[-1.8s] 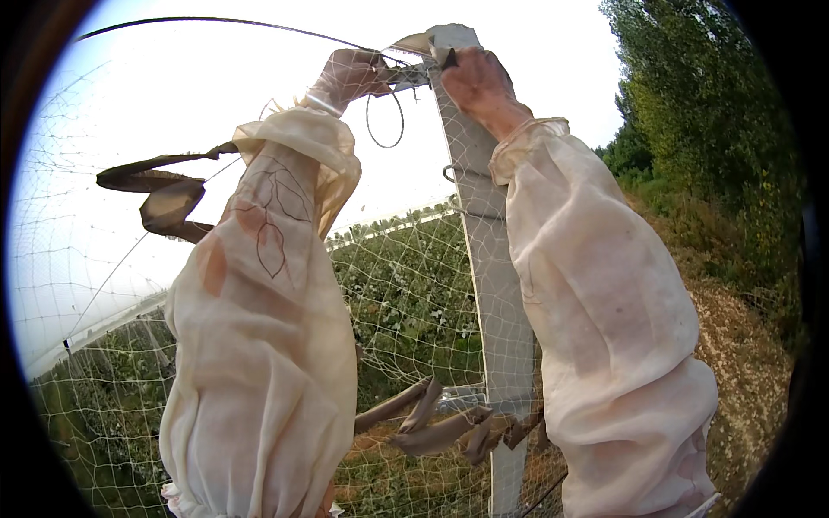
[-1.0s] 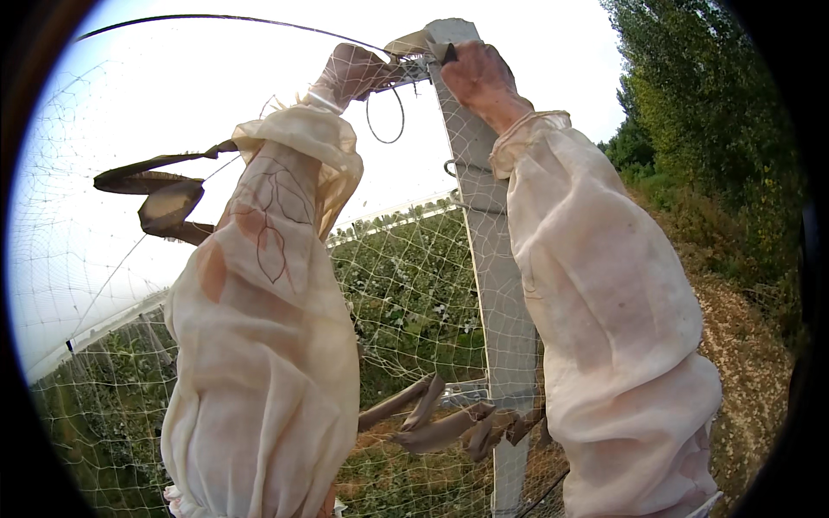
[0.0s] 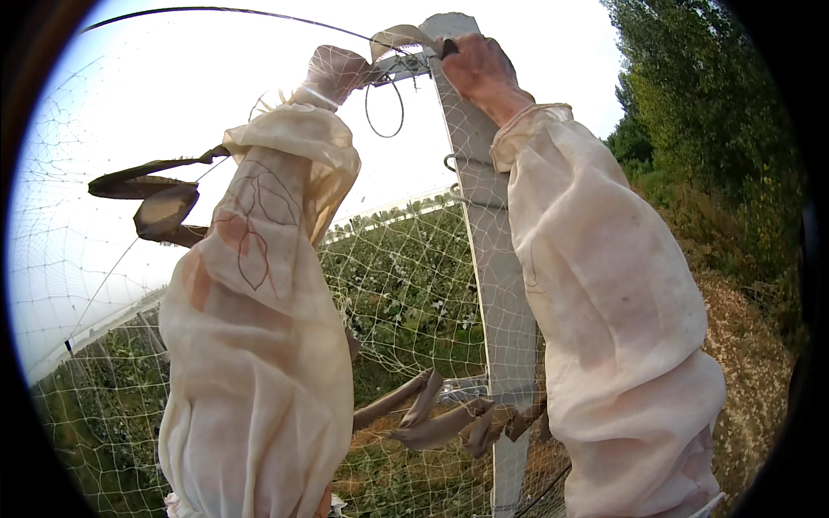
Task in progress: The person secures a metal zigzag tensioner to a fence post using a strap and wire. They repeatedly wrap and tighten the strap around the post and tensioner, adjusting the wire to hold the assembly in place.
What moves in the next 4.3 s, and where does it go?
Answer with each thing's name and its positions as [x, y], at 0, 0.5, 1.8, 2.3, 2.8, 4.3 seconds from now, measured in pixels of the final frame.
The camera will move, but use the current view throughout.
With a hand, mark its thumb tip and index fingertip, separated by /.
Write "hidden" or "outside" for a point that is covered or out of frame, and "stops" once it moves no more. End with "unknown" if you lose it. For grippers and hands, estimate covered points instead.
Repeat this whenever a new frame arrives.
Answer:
long gray fabric strap: [414, 35] [423, 16] [413, 21] [411, 23] [413, 35] [419, 35]
left hand: [376, 61]/[368, 63] [355, 54]/[349, 59] [369, 51]/[366, 52] [383, 47]/[382, 55] [347, 65]/[346, 69] [334, 81]/[326, 83]

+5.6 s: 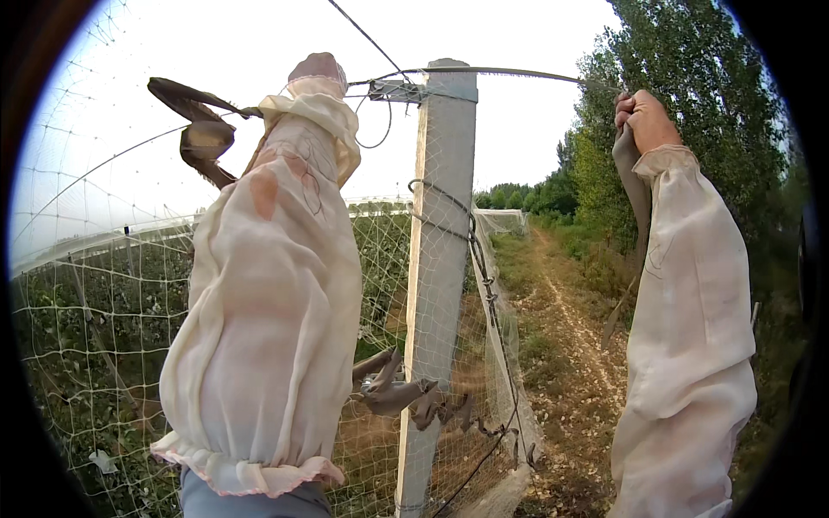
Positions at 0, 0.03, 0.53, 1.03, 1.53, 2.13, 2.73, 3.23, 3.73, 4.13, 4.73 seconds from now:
long gray fabric strap: [518, 73] [531, 74] [557, 71] [578, 66] [591, 53] [579, 13] [560, 30] [570, 16] [565, 129] [521, 165] [512, 209]
left hand: [333, 80]/[325, 81] [333, 81]/[326, 82] [331, 76]/[324, 80] [334, 82]/[337, 72] [346, 53]/[356, 53] [398, 72]/[401, 68] [410, 93]/[408, 82] [405, 73]/[407, 67] [354, 47]/[355, 54] [334, 19]/[335, 27] [392, 38]/[386, 40]
right hand: [627, 97]/[617, 88] [627, 96]/[617, 87] [642, 95]/[633, 86] [633, 77]/[625, 77] [631, 61]/[617, 58] [633, 25]/[608, 12] [639, 43]/[610, 25] [640, 34]/[617, 18] [645, 182]/[641, 177] [619, 386]/[624, 368] [573, 377]/[589, 348]

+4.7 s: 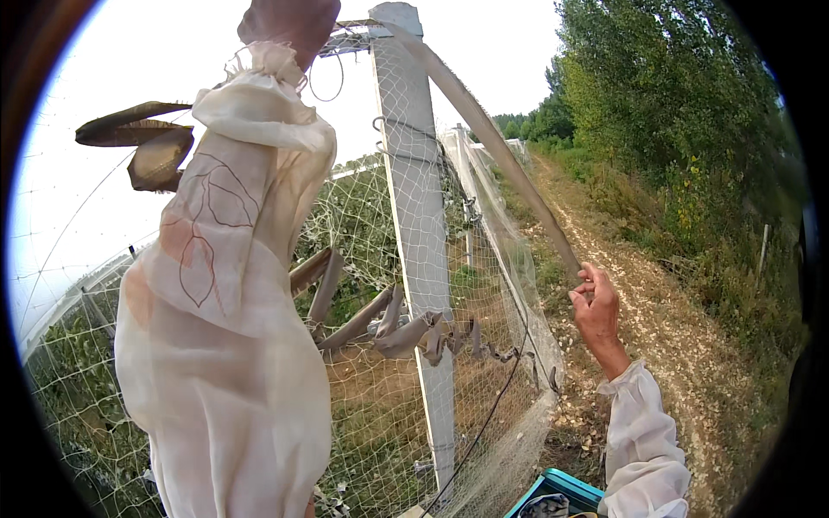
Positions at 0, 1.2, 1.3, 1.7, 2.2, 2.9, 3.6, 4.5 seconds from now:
long gray fabric strap: [486, 129] [473, 132] [457, 143] [492, 11] [424, 6] [430, 6] [448, 5] [446, 10]
left hand: outside outside outside outside outside/[286, 1] outside outside/[288, 1] outside/[297, 1]
right hand: [576, 294]/[587, 262] [561, 281]/[566, 279] [562, 231]/[562, 232] [538, 11]/[545, 18] [372, 19]/[381, 12] [388, 6]/[387, 4] [413, 14]/[401, 24] [413, 21]/[402, 16]

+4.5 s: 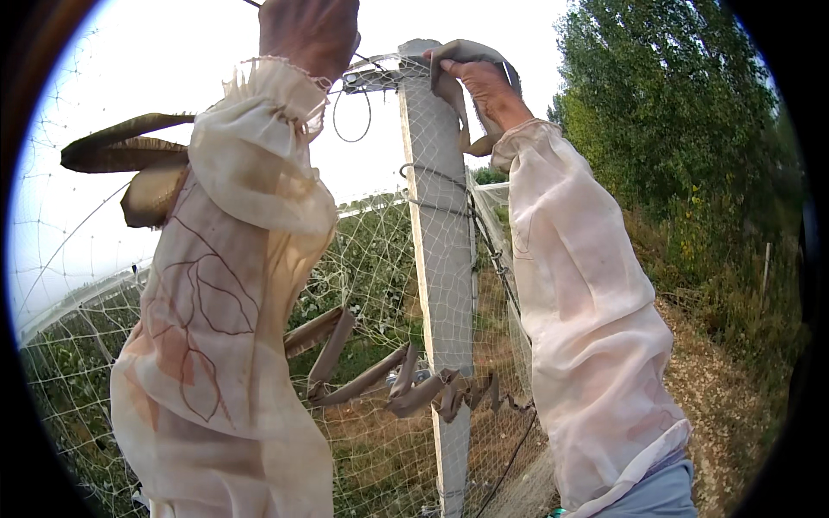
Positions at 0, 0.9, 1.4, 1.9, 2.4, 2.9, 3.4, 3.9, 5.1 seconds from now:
long gray fabric strap: [469, 52] [443, 73] [432, 78] [432, 78] [434, 79] [442, 61] [440, 94] [450, 85] [440, 46]
right hand: [436, 62]/[425, 57] [405, 69]/[406, 64] [398, 68]/[402, 65] [397, 61]/[400, 58] [394, 59]/[393, 52] [406, 63]/[397, 57] [403, 64]/[410, 58] [406, 56]/[403, 60] [402, 52]/[399, 57]

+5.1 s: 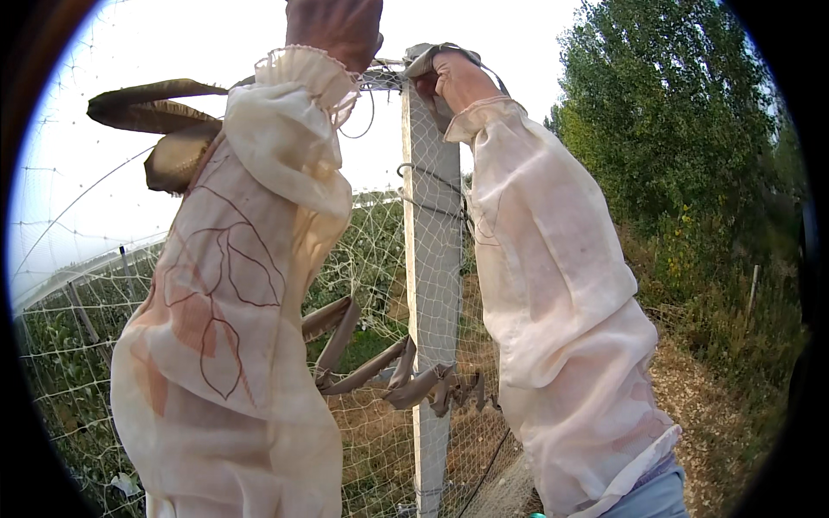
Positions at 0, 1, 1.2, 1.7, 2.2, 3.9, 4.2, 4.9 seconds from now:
long gray fabric strap: [453, 52] [464, 60] [456, 70] [481, 116] [450, 94] hidden [599, 68] [513, 116]
left hand: [356, 29]/[351, 31] [357, 26]/[353, 33] [349, 28]/[347, 36] [346, 32]/[341, 37] [356, 28]/[348, 31] [350, 26]/[339, 29] [331, 31]/[317, 36] [373, 1]/[362, 1]
right hand: [416, 54]/[412, 58] [429, 58]/[432, 63] [415, 41]/[416, 46] [432, 70]/[439, 71] [459, 125]/[462, 130] unknown

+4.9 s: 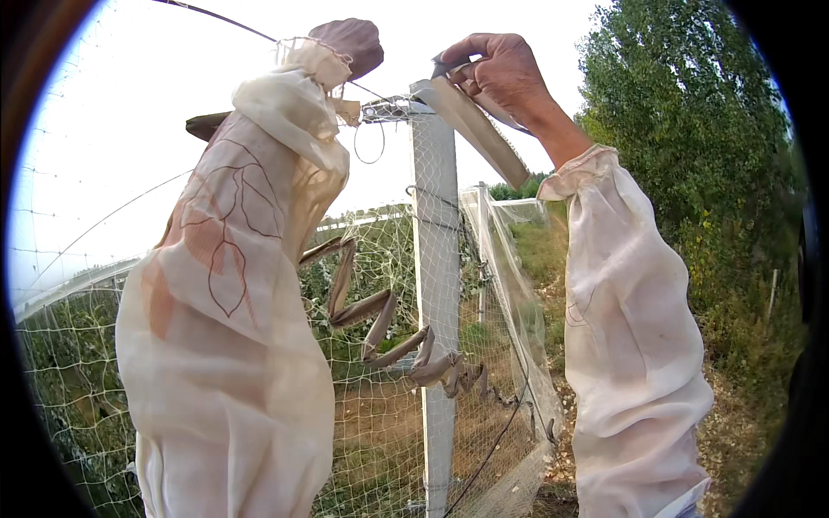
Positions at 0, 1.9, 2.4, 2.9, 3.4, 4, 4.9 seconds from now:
long gray fabric strap: [490, 140] [495, 104] [501, 159] [504, 169] [511, 160] [502, 163] [414, 158]
left hand: [371, 47]/[361, 46] [313, 51]/[306, 49] [312, 61]/[309, 51] [318, 57]/[313, 51] [338, 41]/[333, 37] outside [356, 49]/[348, 51]
right hand: [467, 77]/[443, 60] [535, 113]/[525, 111] [472, 205]/[484, 186] [492, 211]/[481, 217] [474, 227]/[471, 242] [466, 230]/[465, 242] [465, 232]/[466, 243]

